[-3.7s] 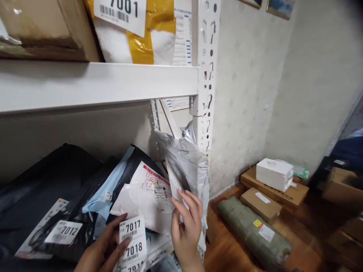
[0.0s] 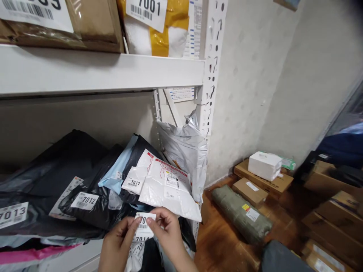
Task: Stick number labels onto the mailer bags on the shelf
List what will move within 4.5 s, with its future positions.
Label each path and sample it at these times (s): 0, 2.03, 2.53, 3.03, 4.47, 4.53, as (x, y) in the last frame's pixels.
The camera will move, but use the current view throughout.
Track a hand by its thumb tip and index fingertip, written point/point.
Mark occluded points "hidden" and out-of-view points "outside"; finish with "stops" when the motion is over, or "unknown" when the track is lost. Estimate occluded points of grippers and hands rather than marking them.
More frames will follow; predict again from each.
strip of number labels: (138, 246) outside outside outside outside outside
number label 7018: (145, 222) (160, 186) stops
number label 7016: hidden outside outside hidden (172, 263) (172, 263)
left hand: (140, 221)/(137, 230) outside (156, 257)/(154, 251) (162, 251)/(155, 241) outside/(132, 261) outside/(132, 261)
right hand: (146, 219)/(147, 219) outside outside outside (175, 257)/(173, 250) (175, 257)/(173, 251)

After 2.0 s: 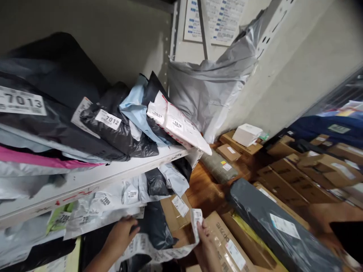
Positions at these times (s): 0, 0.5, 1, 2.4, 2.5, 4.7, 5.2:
strip of number labels: (164, 255) (177, 223) (166, 223) (171, 191) (172, 191) (147, 208) (159, 211)
number label 7016: (197, 217) (178, 209) hidden (178, 184) (178, 184) hidden (159, 200)
left hand: (140, 222)/(141, 221) (164, 182)/(161, 179) (170, 177)/(162, 172) (142, 193)/(143, 185) (142, 193)/(143, 185) (146, 192)/(146, 193) (148, 187)/(150, 183)
right hand: (197, 224)/(194, 219) (181, 213)/(180, 214) (168, 204)/(169, 205) (180, 181)/(178, 177) (180, 181)/(178, 178) (148, 198)/(146, 202) (162, 201)/(161, 207)

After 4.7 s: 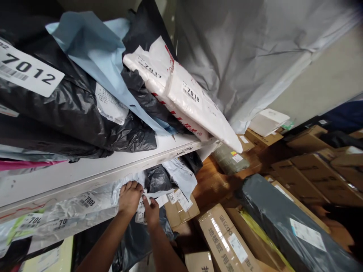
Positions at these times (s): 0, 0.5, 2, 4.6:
strip of number labels: (142, 209) (156, 218) (194, 216) (186, 180)
number label 7016: hidden (156, 204) (155, 185) (155, 185)
left hand: (141, 190)/(141, 191) (143, 185)/(147, 179) (161, 179)/(149, 175) (187, 163)/(182, 166)
right hand: (144, 197)/(142, 200) (160, 206)/(159, 211) (201, 204)/(198, 206) (197, 165)/(192, 173)

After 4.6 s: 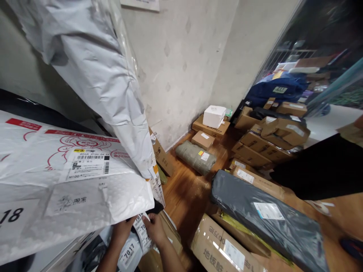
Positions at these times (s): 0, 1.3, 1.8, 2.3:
small pale blue-grey mailer: hidden (126, 237) (115, 247) (115, 247)
left hand: (137, 212)/(135, 217) (113, 238)/(112, 227) unknown

